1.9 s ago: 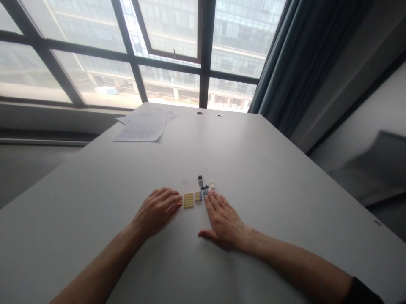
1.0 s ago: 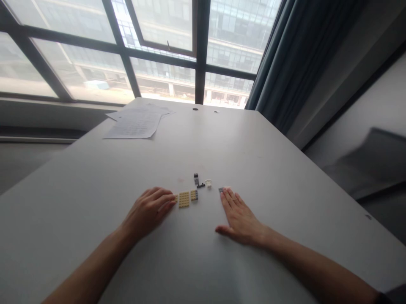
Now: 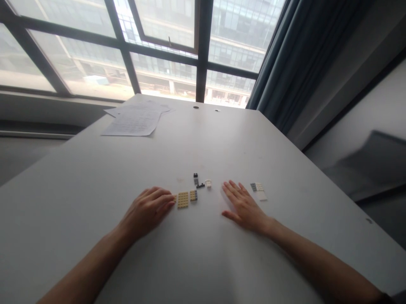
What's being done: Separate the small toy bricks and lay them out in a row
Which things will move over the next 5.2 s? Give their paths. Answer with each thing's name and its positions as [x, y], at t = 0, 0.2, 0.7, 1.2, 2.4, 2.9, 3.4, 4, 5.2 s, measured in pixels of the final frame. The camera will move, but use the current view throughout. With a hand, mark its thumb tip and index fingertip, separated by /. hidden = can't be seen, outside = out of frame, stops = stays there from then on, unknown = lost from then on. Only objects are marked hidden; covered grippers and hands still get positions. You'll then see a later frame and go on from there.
white piece with loop: [209, 183] [215, 181] [230, 174] [258, 179] stops
black angled piece: [200, 186] [200, 186] [200, 186] [200, 186] [214, 185] [248, 180] stops
black and gray block: [195, 176] [195, 176] [195, 176] [195, 176] [195, 176] [195, 176] [195, 176] [197, 176] [247, 171]
right hand: [223, 212]/[222, 187] [211, 202]/[206, 184] [235, 184]/[229, 176] [267, 182]/[257, 179] [220, 192]/[213, 185] [252, 184]/[246, 182] [230, 182]/[226, 175] [197, 179]/[195, 175] [249, 170]/[246, 166]

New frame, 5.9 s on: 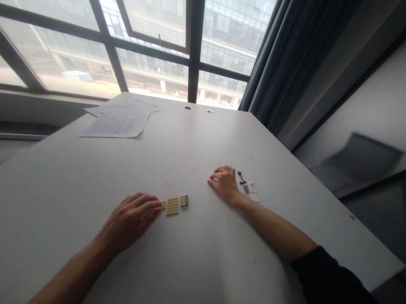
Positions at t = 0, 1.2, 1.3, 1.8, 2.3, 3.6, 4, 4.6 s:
wide tan plate: [170, 207] [170, 207] [170, 207] [170, 207] [170, 207] [236, 188] stops
tan rectangular brick: [183, 201] [183, 201] [183, 201] [183, 201] [183, 201] [244, 187] stops
small tan brick: [163, 205] [163, 205] [163, 205] [163, 205] [163, 205] [230, 187] stops
narrow gray brick: [187, 200] [187, 200] [187, 200] [187, 200] [187, 200] [247, 187] stops
left hand: [159, 211]/[163, 207] [159, 211]/[162, 207] [159, 212]/[162, 207] [160, 212]/[163, 207] [163, 222]/[168, 196] [230, 202]/[225, 177] [38, 233]/[71, 154] [171, 302]/[190, 229]
right hand: [209, 179]/[211, 179] [243, 172]/[239, 172] [244, 172]/[241, 171] [243, 181]/[240, 182] [214, 207]/[212, 192] [254, 196]/[251, 179] [296, 199]/[266, 162] [216, 285]/[193, 227]

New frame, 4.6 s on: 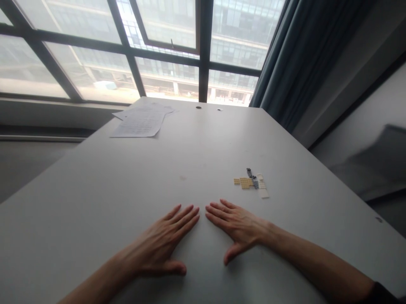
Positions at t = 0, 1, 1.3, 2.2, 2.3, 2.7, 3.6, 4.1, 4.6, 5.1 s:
wide tan plate: [244, 183] [154, 199] hidden hidden hidden [111, 197] stops
narrow gray brick: [254, 182] [254, 182] [254, 182] [254, 182] [254, 182] [254, 182] [254, 182] [236, 183] [221, 184] [207, 185]
white flat plate: [265, 193] [265, 193] [265, 193] [265, 193] [265, 193] [265, 193] [265, 193] [151, 187] hidden hidden
left hand: [186, 276]/[201, 217] [162, 223]/[154, 183] [146, 212]/[138, 180] [144, 199]/[139, 176] [143, 194]/[139, 175] [56, 180]/[86, 168] [183, 243]/[193, 204] [147, 187]/[146, 171] [210, 179]/[211, 167] [193, 186]/[194, 176]
right hand: [224, 268]/[204, 216] [168, 197]/[164, 176] [160, 218]/[157, 181] [138, 197]/[141, 177] [137, 192]/[140, 175] [215, 165]/[201, 161] [224, 237]/[216, 210] [142, 205]/[155, 176] [208, 184]/[212, 166] [200, 196]/[205, 167]

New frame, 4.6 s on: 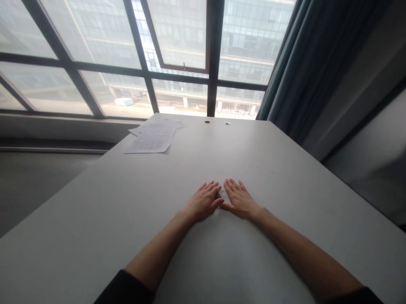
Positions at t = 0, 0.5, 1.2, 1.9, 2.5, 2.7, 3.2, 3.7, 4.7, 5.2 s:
wide tan plate: [124, 218] [124, 218] [124, 218] [208, 196] [200, 198] [176, 192] [198, 217] [200, 214] [188, 224] [188, 224]
narrow gray brick: [196, 208] [218, 206] hidden hidden hidden hidden [221, 202] [221, 202] hidden hidden
left hand: [221, 198]/[222, 185] [203, 205]/[204, 194] [199, 201]/[202, 201] [212, 197]/[204, 192] [199, 201]/[199, 190] [169, 193]/[183, 188] [196, 225]/[196, 215] [198, 223]/[200, 207] [184, 231]/[191, 215] [185, 232]/[192, 215]
right hand: [219, 204]/[223, 183] [211, 217]/[216, 184] [219, 211]/[216, 197] [217, 213]/[215, 204] [218, 212]/[216, 204] [218, 211]/[216, 205] [202, 223]/[199, 223] [200, 222]/[196, 228] [215, 197]/[204, 191] [217, 195]/[206, 190]

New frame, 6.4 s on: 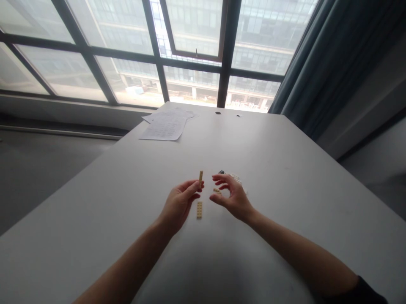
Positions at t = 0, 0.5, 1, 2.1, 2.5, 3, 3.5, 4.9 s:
long narrow tan brick: [200, 178] [205, 186] [208, 209] [208, 210] [210, 209] [205, 210] stops
long narrow tan brick: hidden hidden [222, 180] [222, 180] [222, 180] [222, 180] [222, 180] [233, 169]
left hand: [201, 184]/[204, 185] [205, 188]/[207, 191] [197, 220]/[200, 199] [198, 217]/[199, 202] [199, 217]/[200, 202] [200, 219]/[202, 202] [200, 218]/[202, 202] [198, 214]/[198, 197]
right hand: [210, 196]/[211, 179] [206, 193]/[204, 177] [209, 220]/[206, 203] [210, 212]/[213, 207] [209, 217]/[214, 200] [203, 221]/[205, 203] [202, 221]/[205, 203] [240, 170]/[225, 173]

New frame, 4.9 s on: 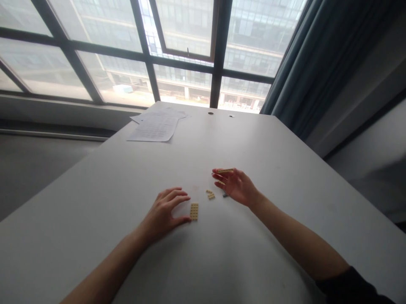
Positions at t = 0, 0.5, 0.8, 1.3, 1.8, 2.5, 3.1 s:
long narrow tan brick: [225, 171] [202, 212] stops
tan rectangular brick: [222, 183] [222, 183] [222, 183] [222, 183] [222, 183] [222, 182] [229, 176]
small tan brick: [211, 197] hidden hidden hidden [212, 196] [213, 188] [213, 188]
left hand: [190, 218]/[190, 199] [190, 219]/[193, 203] [190, 219]/[193, 205] [190, 218]/[193, 201] [206, 198]/[209, 196] [192, 187]/[193, 184] [203, 193]/[204, 190]
right hand: [231, 170]/[217, 175] [201, 224]/[200, 206] [199, 223]/[199, 205] [207, 214]/[207, 194] [233, 202]/[230, 192] [225, 184]/[218, 181] [234, 174]/[222, 176]

